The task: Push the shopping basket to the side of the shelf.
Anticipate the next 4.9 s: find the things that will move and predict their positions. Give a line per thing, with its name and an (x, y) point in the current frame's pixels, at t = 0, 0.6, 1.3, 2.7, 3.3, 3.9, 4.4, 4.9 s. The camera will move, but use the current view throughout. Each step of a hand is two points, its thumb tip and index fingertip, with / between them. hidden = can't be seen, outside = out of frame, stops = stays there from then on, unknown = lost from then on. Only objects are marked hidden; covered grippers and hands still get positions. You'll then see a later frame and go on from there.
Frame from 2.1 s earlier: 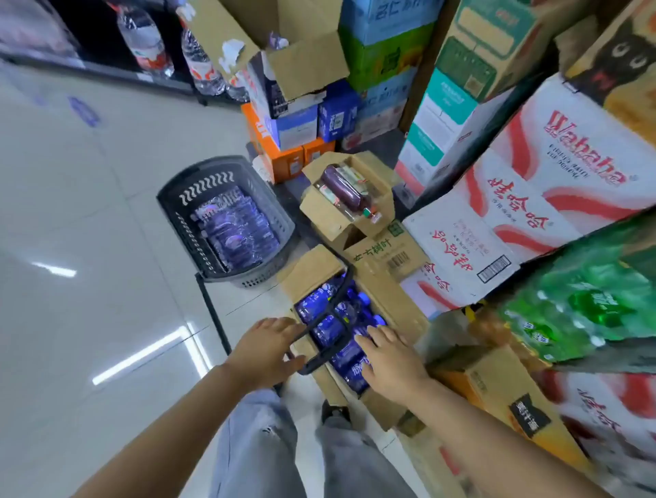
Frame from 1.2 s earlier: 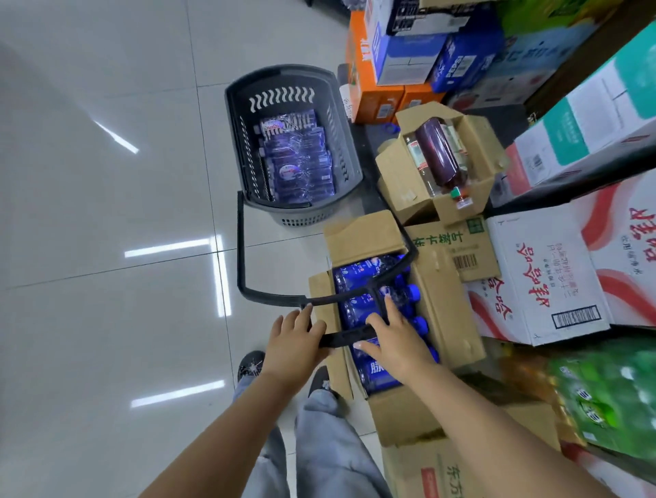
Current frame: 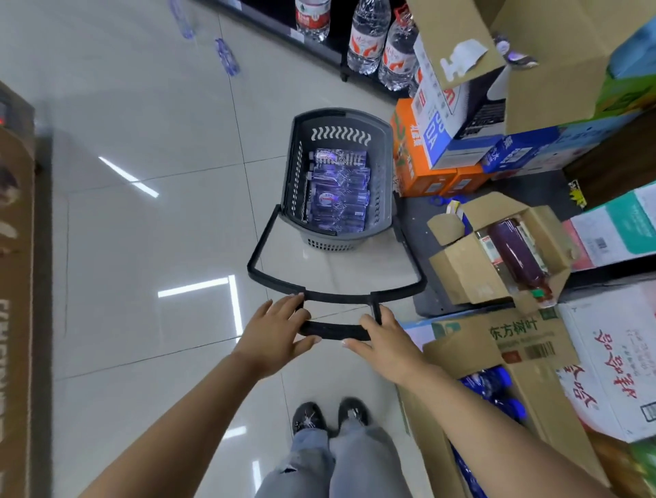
gray wheeled shopping basket: (339, 180) (323, 114) (329, 105) (308, 77) (320, 58) (316, 37) (271, 2) outside
left hand: (320, 332)/(301, 328) (284, 248)/(289, 212) (308, 237)/(293, 224) (334, 208)/(304, 199) (370, 173)/(327, 183) (381, 140)/(336, 160) (341, 98)/(306, 127) (283, 38)/(258, 74)
right hand: (343, 342)/(364, 335) (324, 265)/(345, 263) (344, 259)/(367, 262) (372, 205)/(377, 177) (405, 180)/(383, 162) (412, 141)/(384, 127) (372, 82)/(345, 88) (310, 19)/(289, 34)

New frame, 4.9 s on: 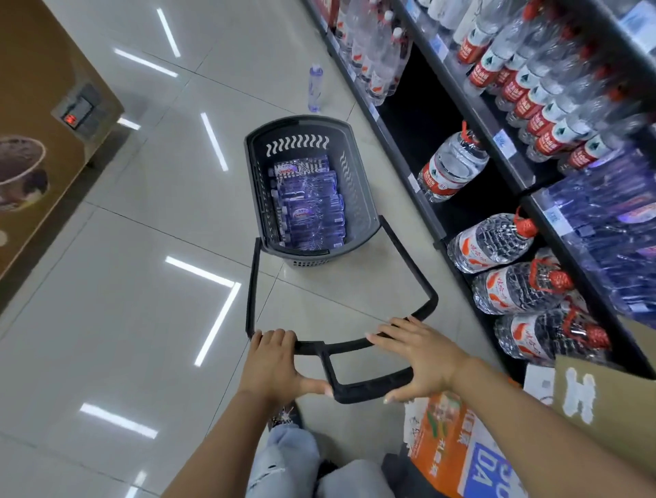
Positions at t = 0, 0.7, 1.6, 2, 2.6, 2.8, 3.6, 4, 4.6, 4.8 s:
gray wheeled shopping basket: (312, 191) (302, 61) outside outside outside outside outside outside outside outside
left hand: (335, 391)/(295, 347) (338, 207)/(307, 193) (269, 56)/(256, 67) outside outside outside outside outside outside outside
right hand: (388, 399)/(364, 330) (379, 207)/(361, 179) (298, 63)/(301, 57) outside outside outside outside outside outside outside

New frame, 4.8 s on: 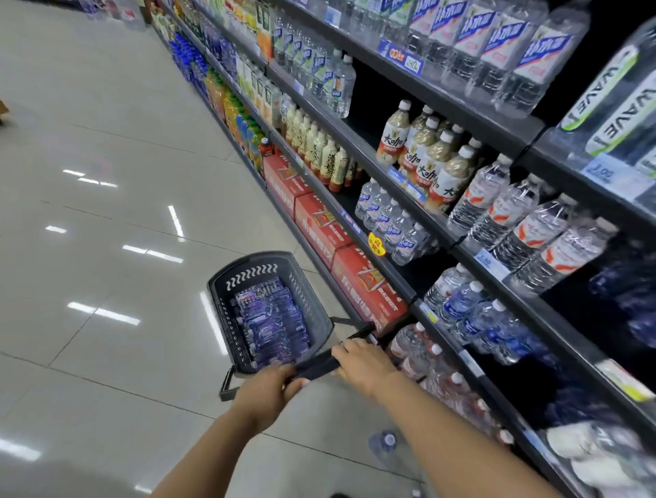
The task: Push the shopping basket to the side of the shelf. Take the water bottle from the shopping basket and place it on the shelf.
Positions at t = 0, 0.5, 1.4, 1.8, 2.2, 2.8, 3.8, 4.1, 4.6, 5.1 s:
gray wheeled shopping basket: (269, 313) (260, 324) (264, 374) (267, 404) (273, 437) outside (292, 463) stops
left hand: (307, 376)/(295, 380) (279, 461)/(260, 466) outside outside outside outside (232, 477)/(215, 433) (229, 482)/(214, 446) outside/(260, 463) outside
right hand: (336, 363)/(338, 347) (320, 444)/(320, 425) outside outside outside outside (332, 472)/(330, 430) (332, 462)/(329, 423) (371, 485)/(364, 442) outside/(475, 497)

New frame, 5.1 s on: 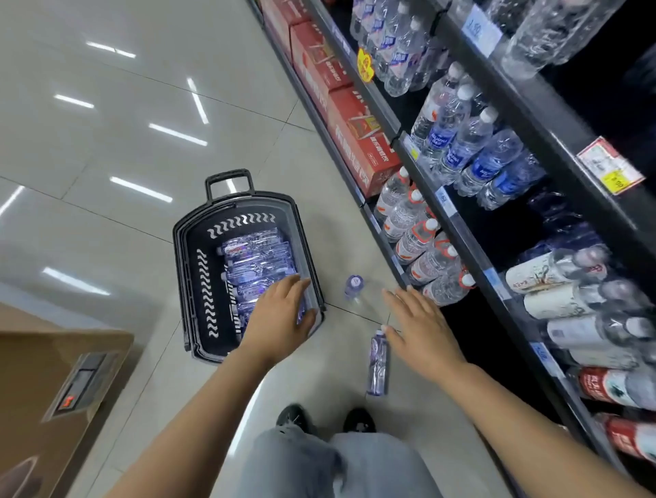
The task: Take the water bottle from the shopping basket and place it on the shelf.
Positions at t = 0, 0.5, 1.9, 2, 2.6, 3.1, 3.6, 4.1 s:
purple-tinted water bottle: hidden hidden (255, 301) (255, 301) (258, 304) (260, 325) (219, 316) (214, 315)
purple-tinted water bottle: hidden hidden (249, 301) (249, 301) (249, 301) (249, 301) (249, 301) (249, 283)
left hand: (314, 310)/(304, 283) (298, 314)/(291, 298) (240, 316)/(229, 311) (240, 316)/(228, 310) (239, 316)/(230, 308) (255, 308)/(255, 326) (236, 297)/(216, 297) (233, 294)/(213, 296)
right hand: (385, 324)/(384, 290) (322, 319)/(329, 297) (280, 312)/(276, 290) (280, 310)/(275, 289) (277, 305)/(272, 292) (270, 302)/(274, 292) (262, 285)/(260, 266) (264, 279)/(263, 253)

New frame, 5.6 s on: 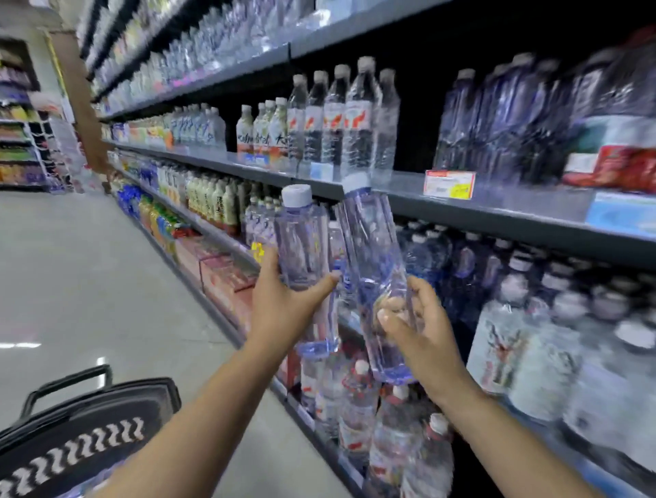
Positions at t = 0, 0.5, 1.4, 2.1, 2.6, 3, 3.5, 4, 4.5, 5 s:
purple-tinted water bottle: (308, 272) (355, 275) (383, 285) (402, 293) (414, 292) (425, 292) (436, 288) stops
purple-tinted water bottle: (376, 279) (426, 298) (427, 305) (437, 304) (441, 300) (452, 303) (467, 298) (471, 296) stops
left hand: (336, 276)/(302, 258) (385, 279)/(356, 261) (406, 293)/(385, 276) (412, 318)/(398, 294) (427, 333)/(403, 293) (431, 328)/(413, 299) (435, 324)/(418, 290) (435, 324)/(425, 289) (434, 326)/(421, 304) (404, 320)/(399, 300)
right hand: (368, 315)/(390, 277) (409, 323)/(438, 304) (421, 335)/(442, 309) (419, 301)/(474, 275) (424, 324)/(458, 295) (431, 347)/(446, 317) (439, 340)/(464, 309) (435, 337)/(464, 311) (436, 340)/(463, 313) (422, 334)/(438, 311)

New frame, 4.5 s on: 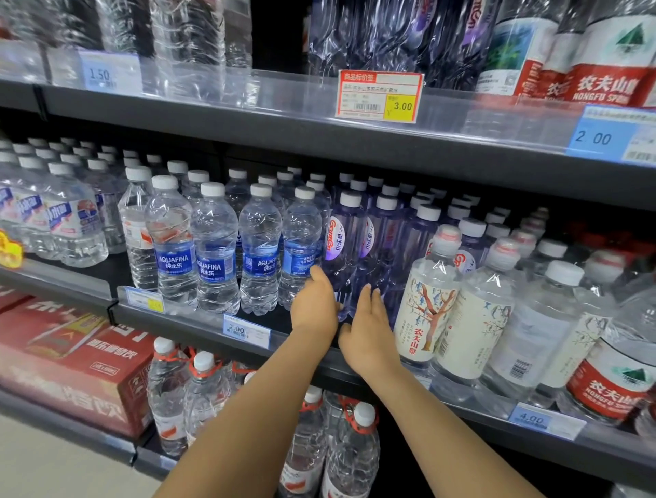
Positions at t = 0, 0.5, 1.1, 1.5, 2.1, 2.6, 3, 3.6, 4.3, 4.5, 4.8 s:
left hand: (337, 302)/(317, 278) (310, 310)/(296, 284) outside unknown
right hand: (348, 321)/(370, 280) (335, 322)/(346, 285) (275, 463)/(257, 419) outside unknown

